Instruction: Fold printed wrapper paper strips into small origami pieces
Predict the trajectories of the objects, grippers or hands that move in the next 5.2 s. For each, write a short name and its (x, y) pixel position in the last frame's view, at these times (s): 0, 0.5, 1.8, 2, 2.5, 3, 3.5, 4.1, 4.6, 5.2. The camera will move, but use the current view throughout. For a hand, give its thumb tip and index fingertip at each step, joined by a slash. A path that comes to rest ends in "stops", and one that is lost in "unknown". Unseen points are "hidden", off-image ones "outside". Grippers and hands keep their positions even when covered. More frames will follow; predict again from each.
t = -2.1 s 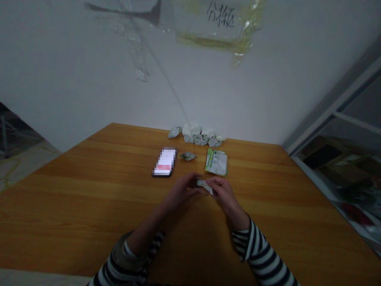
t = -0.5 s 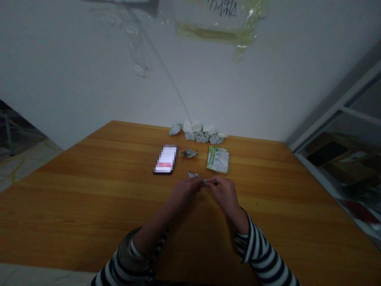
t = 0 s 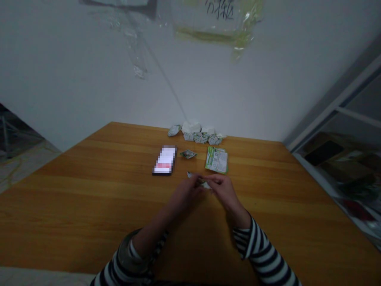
folded printed wrapper paper piece: (205, 184) (208, 181) (202, 182) (201, 184) (202, 180) (205, 178) (204, 179) (204, 179) (201, 177) (203, 176)
left hand: (204, 188)/(206, 182) (205, 184)/(210, 185) (200, 179)/(200, 184) (199, 178)/(199, 183) (202, 187)/(202, 172) (199, 178)/(203, 172) (200, 177)/(204, 178) (201, 181)/(201, 180) (200, 183)/(200, 171) (194, 176)/(196, 163)
right hand: (206, 181)/(204, 179) (206, 180)/(201, 174) (206, 184)/(201, 174) (207, 182)/(202, 173) (207, 189)/(204, 172) (206, 183)/(203, 172) (206, 181)/(204, 177) (209, 178)/(207, 176) (208, 181)/(206, 174) (212, 178)/(210, 174)

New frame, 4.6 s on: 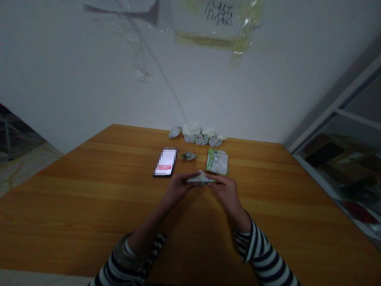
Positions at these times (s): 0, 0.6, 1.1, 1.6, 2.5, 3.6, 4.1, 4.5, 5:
folded printed wrapper paper piece: (201, 179) (203, 177) (205, 181) (204, 188) (209, 192) (202, 180) (203, 179) (202, 182) (201, 187)
left hand: (200, 185)/(200, 173) (195, 178)/(197, 165) (196, 182)/(202, 180) (203, 187)/(204, 192) (207, 190)/(212, 195) (201, 184)/(203, 172) (205, 181)/(205, 172) (202, 182)/(205, 182) (200, 182)/(200, 186)
right hand: (208, 183)/(206, 176) (213, 180)/(210, 176) (213, 180)/(210, 182) (208, 181)/(207, 185) (211, 180)/(212, 184) (211, 181)/(206, 180) (205, 182)/(210, 176) (206, 184)/(206, 180) (204, 186)/(204, 183)

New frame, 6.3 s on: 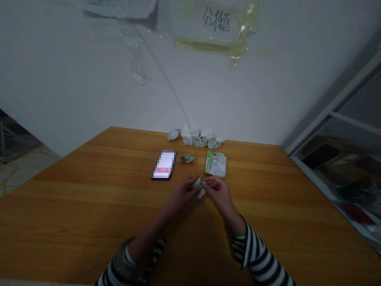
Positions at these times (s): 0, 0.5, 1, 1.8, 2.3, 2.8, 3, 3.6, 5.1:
folded printed wrapper paper piece: (200, 188) (201, 185) (202, 188) (203, 191) (199, 192) (198, 185) (200, 181) (196, 179) (200, 181)
left hand: (201, 187)/(203, 181) (200, 190)/(203, 178) (200, 188)/(206, 181) (202, 189)/(208, 181) (200, 184)/(202, 184) (196, 179)/(196, 183) (195, 180)/(192, 187) (192, 176)/(195, 179) (199, 188)/(200, 177)
right hand: (204, 185)/(204, 182) (202, 183)/(202, 179) (200, 182)/(198, 179) (203, 183)/(201, 182) (203, 184)/(203, 174) (202, 182)/(199, 181) (204, 179)/(201, 181) (203, 181)/(200, 178) (203, 187)/(202, 181)

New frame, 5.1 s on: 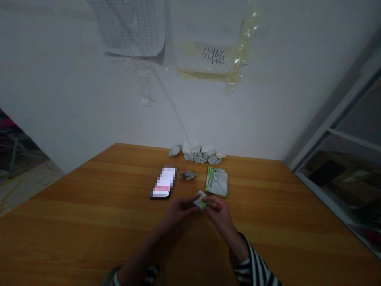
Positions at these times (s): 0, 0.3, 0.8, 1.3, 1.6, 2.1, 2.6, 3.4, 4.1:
left hand: (200, 210)/(201, 197) (201, 212)/(203, 203) (200, 209)/(201, 205) (200, 204)/(200, 206) (200, 204)/(197, 202) (200, 205)/(196, 196) (205, 206)/(206, 205) (198, 203)/(195, 188) (191, 195)/(191, 188)
right hand: (204, 208)/(203, 201) (203, 209)/(203, 203) (205, 207)/(205, 204) (207, 204)/(210, 208) (208, 201)/(210, 207) (207, 204)/(208, 207) (207, 201)/(209, 203) (206, 201)/(206, 199) (211, 202)/(206, 197)

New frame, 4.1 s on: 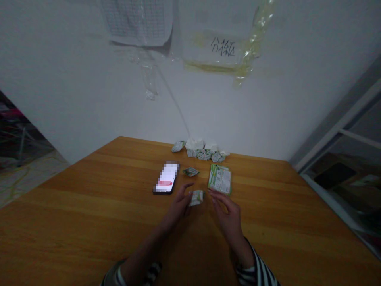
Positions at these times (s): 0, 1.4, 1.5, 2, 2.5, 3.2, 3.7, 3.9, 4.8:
folded printed wrapper paper piece: (196, 198) (204, 198) (204, 198) (204, 197) (207, 199) (204, 199) (202, 198) (201, 200) (200, 202)
left hand: (194, 192)/(193, 185) (202, 197)/(198, 203) (202, 197)/(199, 203) (203, 198)/(201, 202) (206, 203)/(206, 195) (208, 209)/(210, 199) (202, 202)/(202, 190) (200, 196)/(203, 194) (201, 198)/(202, 202)
right hand: (214, 200)/(209, 194) (207, 198)/(208, 201) (207, 199)/(208, 199) (207, 198)/(207, 203) (209, 198)/(211, 194) (205, 204)/(202, 193) (208, 202)/(204, 199) (207, 202)/(202, 202) (197, 206)/(198, 216)

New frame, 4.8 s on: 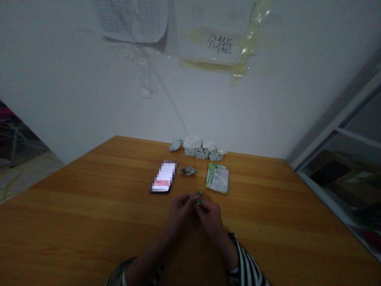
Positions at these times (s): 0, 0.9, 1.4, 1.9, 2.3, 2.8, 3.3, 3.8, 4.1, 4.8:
folded printed wrapper paper piece: (198, 201) (200, 199) (201, 201) (196, 199) (197, 202) (202, 200) (203, 202) (208, 197) stops
left hand: (198, 197)/(199, 201) (200, 202)/(202, 206) (197, 196)/(199, 199) (188, 191)/(188, 195) (190, 195)/(192, 197) (201, 201)/(196, 197) (196, 200)/(193, 195) (190, 191)/(186, 179) stops
right hand: (194, 205)/(195, 215) (201, 207)/(196, 205) (206, 199)/(202, 202) (204, 200)/(203, 200) (198, 207)/(197, 202) (205, 199)/(205, 200) (200, 203)/(201, 198) (219, 192)/(215, 186) (221, 189)/(216, 186) (220, 189)/(219, 185)

